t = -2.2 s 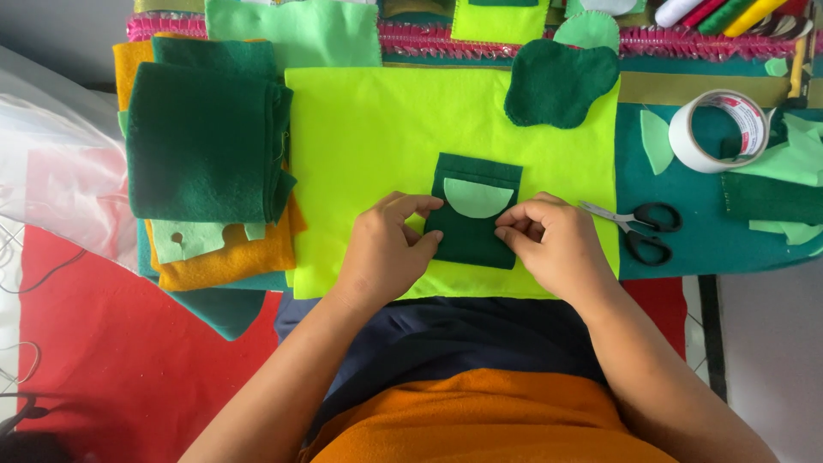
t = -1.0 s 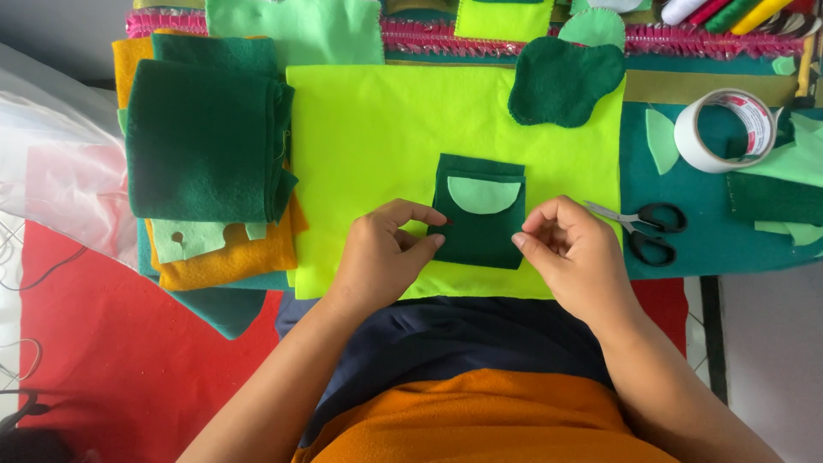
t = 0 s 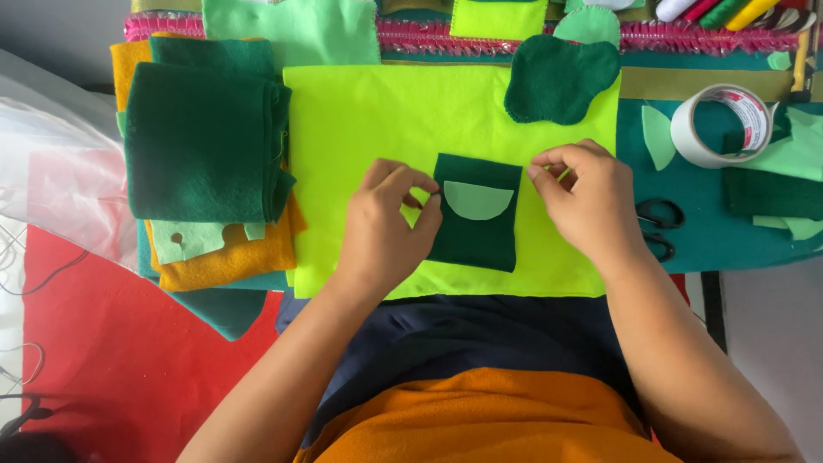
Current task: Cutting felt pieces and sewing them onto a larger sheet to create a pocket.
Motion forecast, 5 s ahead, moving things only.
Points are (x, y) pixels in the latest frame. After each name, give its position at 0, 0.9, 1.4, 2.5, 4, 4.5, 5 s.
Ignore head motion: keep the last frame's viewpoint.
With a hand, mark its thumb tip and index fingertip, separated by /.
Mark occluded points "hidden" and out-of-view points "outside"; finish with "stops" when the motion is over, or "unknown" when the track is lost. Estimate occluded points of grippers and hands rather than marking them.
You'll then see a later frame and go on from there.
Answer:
dark green folded felt strip: (475, 212) (472, 215) (471, 219) (475, 216) (472, 220) (470, 230) (470, 232)
left hand: (427, 202)/(432, 189) (429, 166)/(451, 142) (429, 173)/(446, 156) (432, 247)/(406, 194) (434, 180)/(427, 128) (430, 178)/(450, 171) (446, 184)/(455, 193)
right hand: (537, 170)/(535, 163) (519, 175)/(517, 168) (523, 176)/(517, 174) (527, 235)/(526, 243) (518, 184)/(518, 162) (528, 191)/(512, 199) (528, 196)/(515, 195)

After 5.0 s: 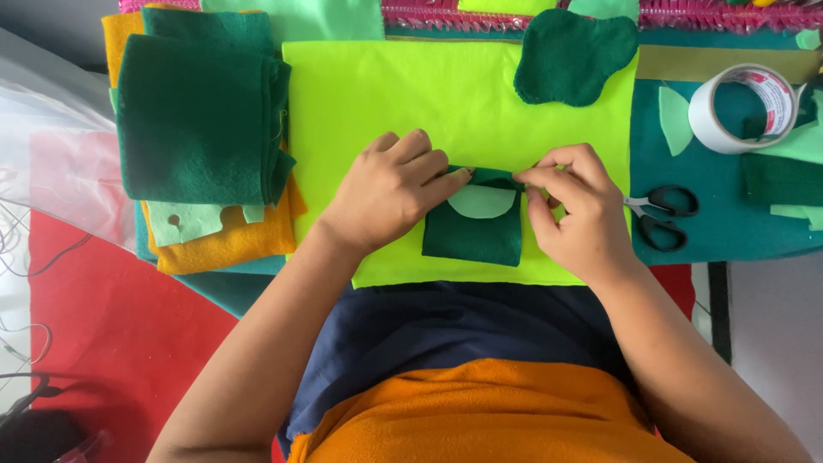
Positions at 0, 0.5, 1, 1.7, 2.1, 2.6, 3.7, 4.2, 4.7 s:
dark green folded felt strip: (475, 217) (475, 217) (474, 210) (518, 63) (489, 166) (489, 160) (488, 164) (485, 168) (485, 170)
light green felt semicircle: (482, 202) (595, 110) stops
left hand: (450, 168)/(460, 177) (446, 168)/(462, 167) (414, 217)/(394, 173) (458, 127)/(428, 59) (445, 205)/(426, 150) (441, 193)/(431, 131) (430, 198)/(415, 145) (426, 208)/(425, 150) (425, 205)/(441, 160)
right hand: (535, 181)/(522, 179) (607, 144)/(634, 107) (513, 255)/(518, 264) (582, 123)/(588, 114) (535, 208)/(532, 206) (520, 202)/(525, 208) (541, 191)/(530, 202) (520, 205)/(513, 220) (514, 205)/(521, 224)

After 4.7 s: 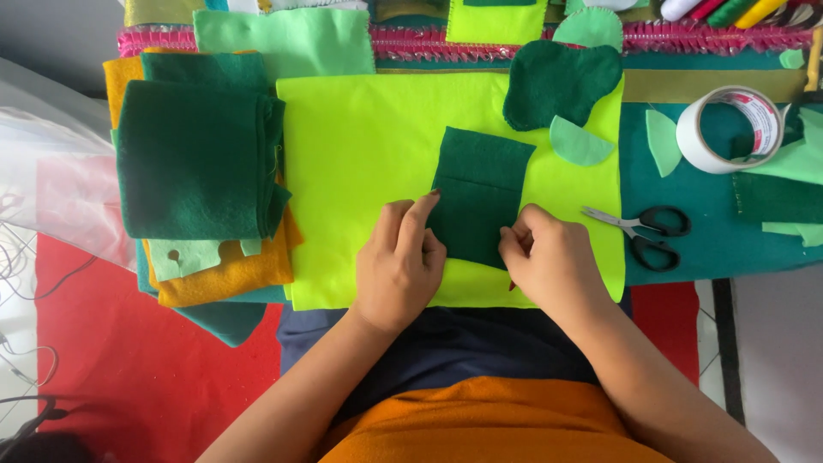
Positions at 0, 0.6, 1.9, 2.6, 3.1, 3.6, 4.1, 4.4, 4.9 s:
dark green folded felt strip: (478, 197) (477, 196) (467, 214) (471, 200) (477, 198) (477, 193) (486, 185) (481, 191) (482, 196)
left hand: (420, 233)/(434, 191) (420, 234)/(451, 180) (485, 278)/(519, 242) (489, 283)/(518, 240) (508, 287)/(492, 213) (511, 286)/(492, 204) (489, 218)/(479, 164) (453, 176)/(462, 127) (458, 192)/(466, 149)
right hand: (509, 230)/(516, 247) (478, 259)/(487, 206) (489, 193)/(478, 186) (504, 162)/(494, 130) (510, 148)/(508, 127) (509, 185)/(508, 173) (507, 189)/(516, 175) (515, 179)/(521, 177) (517, 185)/(518, 185)

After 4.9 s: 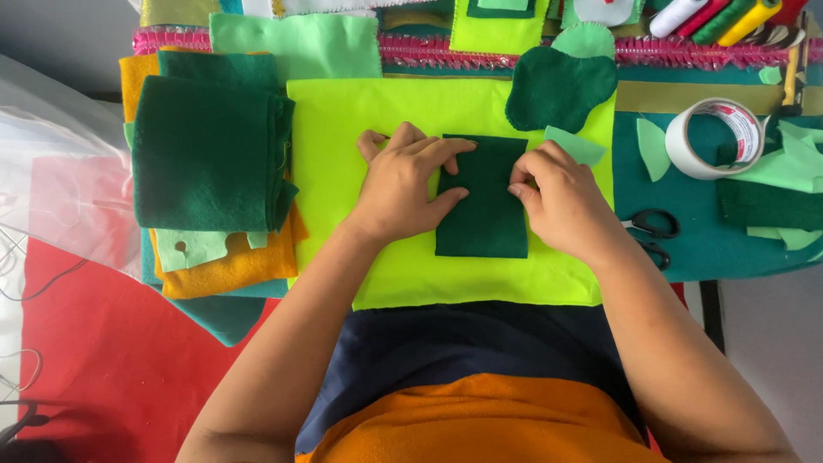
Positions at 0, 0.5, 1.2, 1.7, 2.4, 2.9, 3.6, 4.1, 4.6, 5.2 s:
dark green folded felt strip: (482, 195) (482, 197) (486, 193) (485, 190) (477, 190) (478, 192) (478, 196) (476, 210) stops
left hand: (459, 190)/(469, 149) (468, 198)/(473, 151) (465, 182)/(472, 135) (464, 183)/(469, 127) (506, 213)/(519, 169) (477, 241)/(492, 185) (484, 250)/(520, 205) (476, 251)/(501, 212) (481, 251)/(495, 209) (476, 261)/(504, 215)
right hand: (515, 186)/(516, 186) (514, 196)/(511, 190) (510, 179)/(514, 173) (511, 178)/(516, 172) (517, 172)/(532, 185) (513, 204)/(518, 182) (497, 156)/(487, 121) (488, 176)/(468, 176) (482, 188)/(461, 183) (480, 198)/(463, 187)

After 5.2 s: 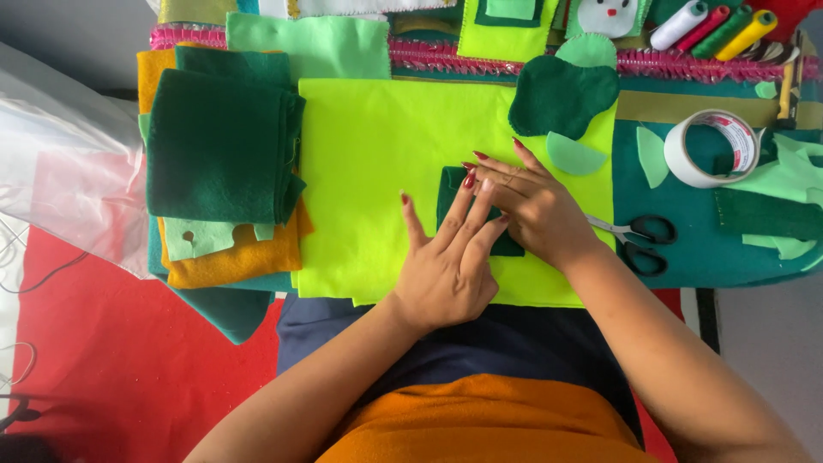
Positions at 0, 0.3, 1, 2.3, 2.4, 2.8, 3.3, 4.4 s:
light green felt semicircle: (574, 154) (574, 154) (574, 154) (574, 154) (571, 154) (575, 151) (490, 212) (486, 214)
left hand: (479, 259)/(509, 214) (517, 255)/(520, 182) (522, 257)/(501, 179) (520, 259)/(507, 187) (525, 261)/(512, 187) (527, 269)/(527, 197) (465, 235)/(451, 137) (468, 223)/(466, 143)
right hand: (485, 197)/(468, 187) (485, 202)/(464, 183) (551, 202)/(541, 190) (546, 197)/(537, 182) (593, 159)/(590, 152) (589, 156)/(597, 149) (497, 211)/(503, 192) (515, 204)/(527, 202)

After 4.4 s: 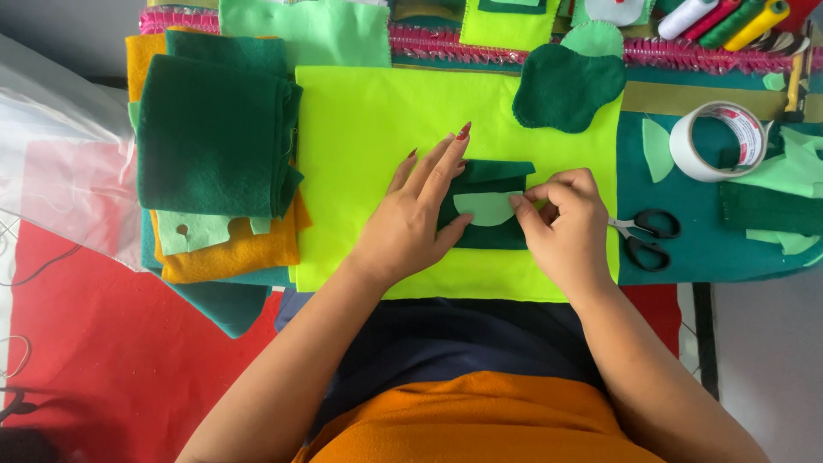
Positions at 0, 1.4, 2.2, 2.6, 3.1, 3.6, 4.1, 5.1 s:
left hand: (469, 216)/(468, 135) (477, 221)/(483, 143) (467, 207)/(476, 144) (468, 208)/(484, 149) (467, 211)/(458, 201) (458, 214)/(443, 218) (468, 213)/(443, 205) (498, 273)/(495, 210)
right hand: (517, 198)/(529, 195) (517, 194)/(512, 215) (522, 199)/(543, 213) (517, 215)/(504, 207) (539, 216)/(518, 207) (548, 213)/(530, 212) (489, 249)/(481, 207) (512, 224)/(508, 213)

